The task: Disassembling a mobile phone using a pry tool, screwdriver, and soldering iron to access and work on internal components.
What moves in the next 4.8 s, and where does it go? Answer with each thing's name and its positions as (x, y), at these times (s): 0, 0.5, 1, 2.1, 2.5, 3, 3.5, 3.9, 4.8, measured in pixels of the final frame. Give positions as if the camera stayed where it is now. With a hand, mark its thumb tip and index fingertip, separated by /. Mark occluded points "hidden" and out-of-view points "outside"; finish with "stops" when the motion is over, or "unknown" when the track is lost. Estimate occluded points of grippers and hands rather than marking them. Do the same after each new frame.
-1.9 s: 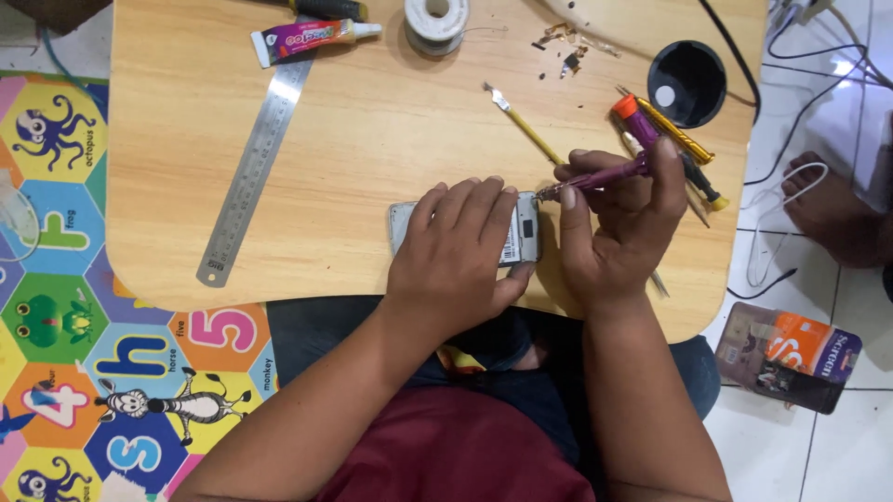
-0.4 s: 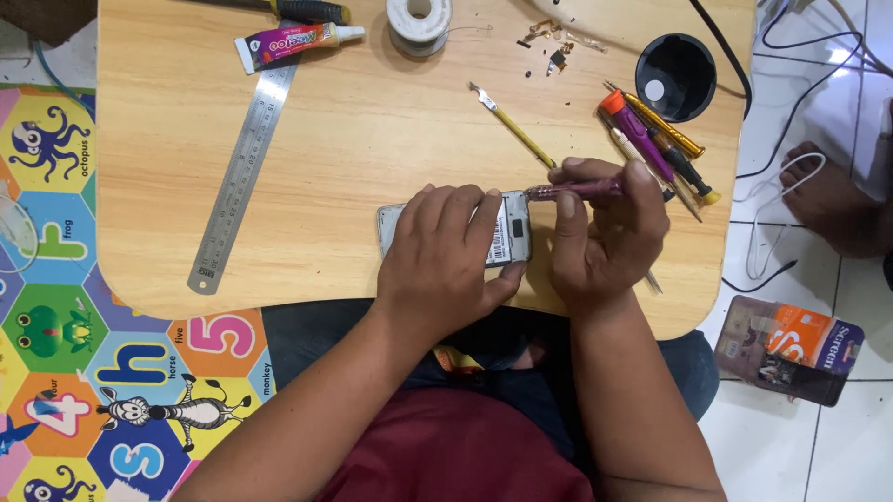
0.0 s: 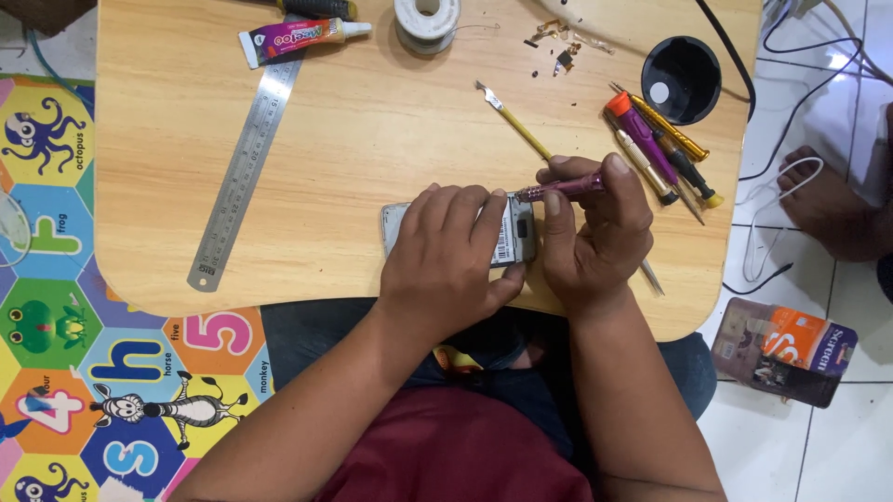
gray mobile phone: (459, 231) (458, 232) (457, 233) (468, 239) (463, 255) (461, 259) (469, 262) (454, 268) (409, 237)
metallic purple screwdriver: (565, 187) (556, 187) (606, 193) (560, 182) (558, 193) (567, 217) stops
left hand: (518, 257)/(499, 196) (518, 258)/(501, 196) (522, 260)/(501, 198) (441, 292)/(424, 203) (440, 300)/(422, 218) (438, 303)/(427, 221) (433, 285)/(436, 223) (492, 335)/(476, 290) (411, 317)/(412, 283)
right hand: (556, 196)/(610, 167) (534, 185)/(589, 168) (583, 200)/(697, 194) (567, 194)/(560, 195) (553, 216)/(556, 205) (514, 251)/(534, 204) (507, 285)/(536, 249) (509, 294)/(523, 266) (617, 232)/(623, 222)

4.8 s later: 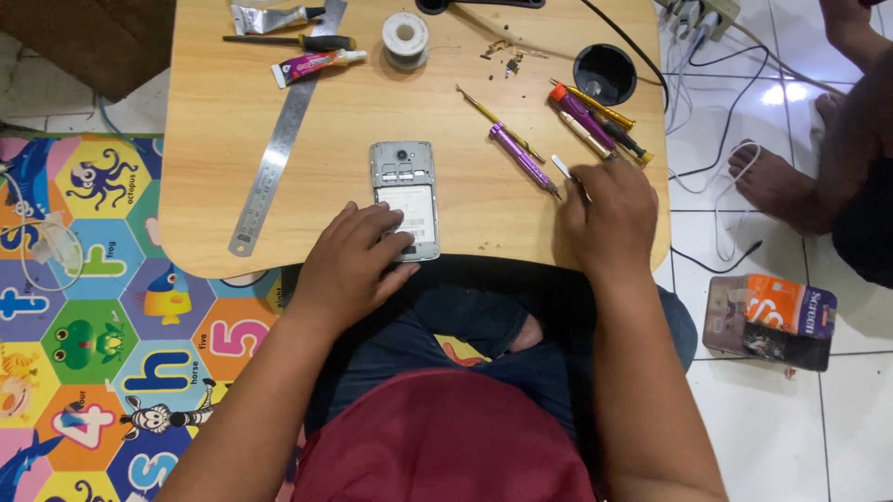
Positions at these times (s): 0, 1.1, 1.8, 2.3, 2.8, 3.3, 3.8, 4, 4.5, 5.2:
yellow-handled blade tool: (500, 124) (508, 255) (548, 241) (496, 282) (495, 253) (489, 242) (487, 238) (487, 216) (482, 174) (486, 213)
right hand: (570, 183)/(574, 173) (524, 274)/(518, 254) (549, 247)/(541, 236) (490, 273)/(474, 268) (487, 253)/(471, 246) (467, 247)/(454, 243) (465, 243)/(451, 237) (462, 223)/(449, 212) (457, 177)/(456, 174) (458, 212)/(451, 205)

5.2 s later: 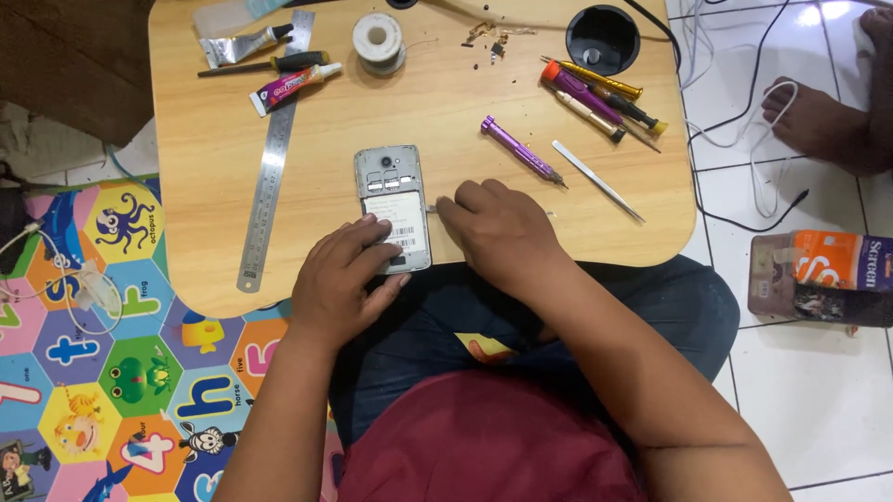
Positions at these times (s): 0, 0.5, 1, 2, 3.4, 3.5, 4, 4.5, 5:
yellow-handled blade tool: (486, 212) (482, 208) (483, 202) (472, 254) (471, 229) stops
left hand: (405, 275)/(399, 251) (411, 285)/(396, 257) (424, 226)/(400, 156) (393, 265)/(376, 268) (416, 226)/(390, 173) stops
right hand: (454, 217)/(447, 209) (454, 211)/(446, 203) (451, 206)/(445, 195) (450, 262)/(431, 243) (457, 232)/(434, 211) (455, 229)/(435, 208) (461, 225)/(442, 205) (454, 219)/(443, 208) (449, 239)/(431, 214)

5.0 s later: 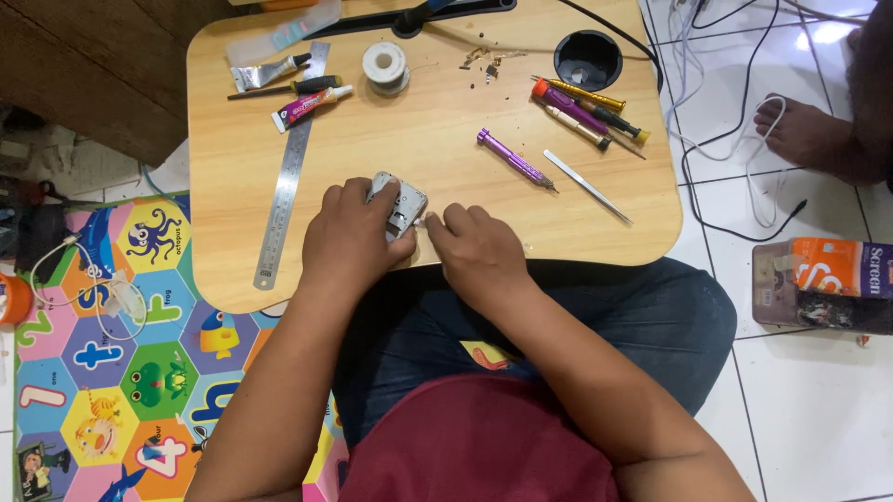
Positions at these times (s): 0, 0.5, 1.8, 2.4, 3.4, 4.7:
yellow-handled blade tool: (470, 234) (482, 225) (579, 137) (547, 110) stops
silver tweezers: (587, 185) (587, 185) (587, 185) (574, 171) (441, 252) (455, 236)
left hand: (414, 230)/(392, 186) (402, 233)/(397, 192) (406, 233)/(409, 187) stops
right hand: (449, 242)/(431, 219) (454, 228)/(440, 207) (530, 172)/(516, 152) (592, 191)/(593, 176) (474, 263)/(455, 240) (480, 262)/(461, 222)

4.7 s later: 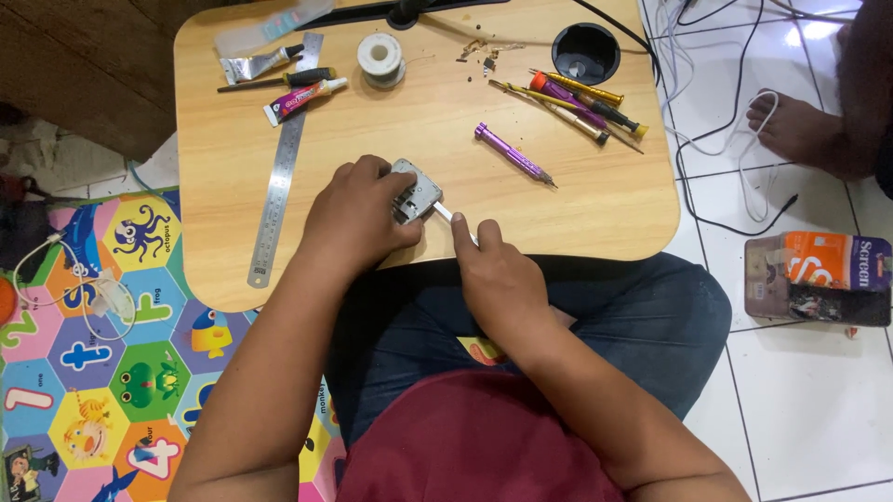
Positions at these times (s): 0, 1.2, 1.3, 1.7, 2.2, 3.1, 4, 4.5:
gray mobile phone: (407, 201) (407, 199) (408, 199) (409, 200) (408, 214) (424, 224) (450, 201) (460, 185)
silver tweezers: (463, 231) (459, 224) (458, 219) (464, 200) (463, 220) (467, 208) (501, 238) (483, 237)
left hand: (417, 222)/(409, 180) (418, 219)/(409, 177) (418, 219)/(408, 177) (419, 219)/(408, 178) (430, 219)/(397, 177) (374, 205)/(434, 186) (409, 237)/(409, 187) (429, 231)/(422, 175)
right hand: (480, 257)/(460, 217) (470, 254)/(457, 211) (472, 250)/(458, 211) (481, 205)/(475, 206) (486, 241)/(463, 219) (478, 217)/(456, 202) (532, 262)/(510, 232) (506, 263)/(493, 231)

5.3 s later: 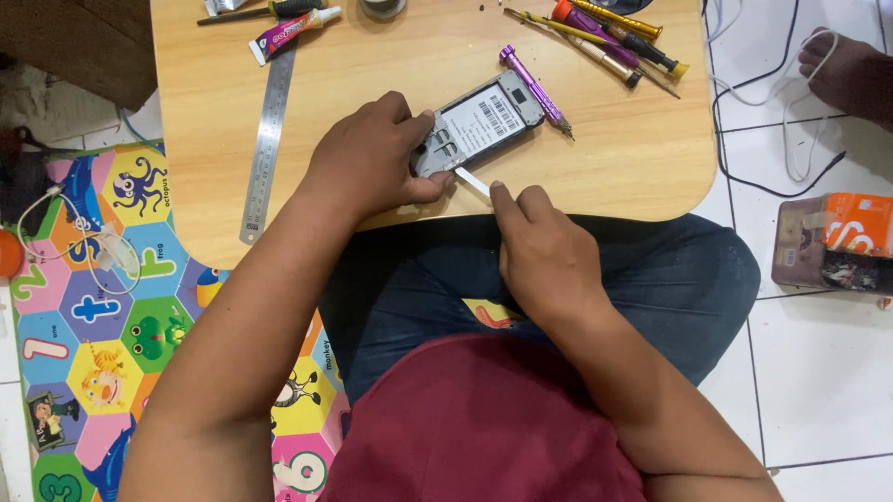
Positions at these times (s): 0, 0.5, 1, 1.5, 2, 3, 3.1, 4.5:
silver tweezers: (490, 192) (488, 200) (481, 196) (482, 198) (487, 195) (483, 198) (482, 197) (483, 212)
right hand: (515, 228)/(498, 186) (503, 225)/(486, 191) (502, 217)/(493, 194) (499, 231)/(480, 191) (509, 229)/(491, 192) (508, 229)/(488, 194) (508, 228)/(488, 195) (496, 232)/(478, 201)

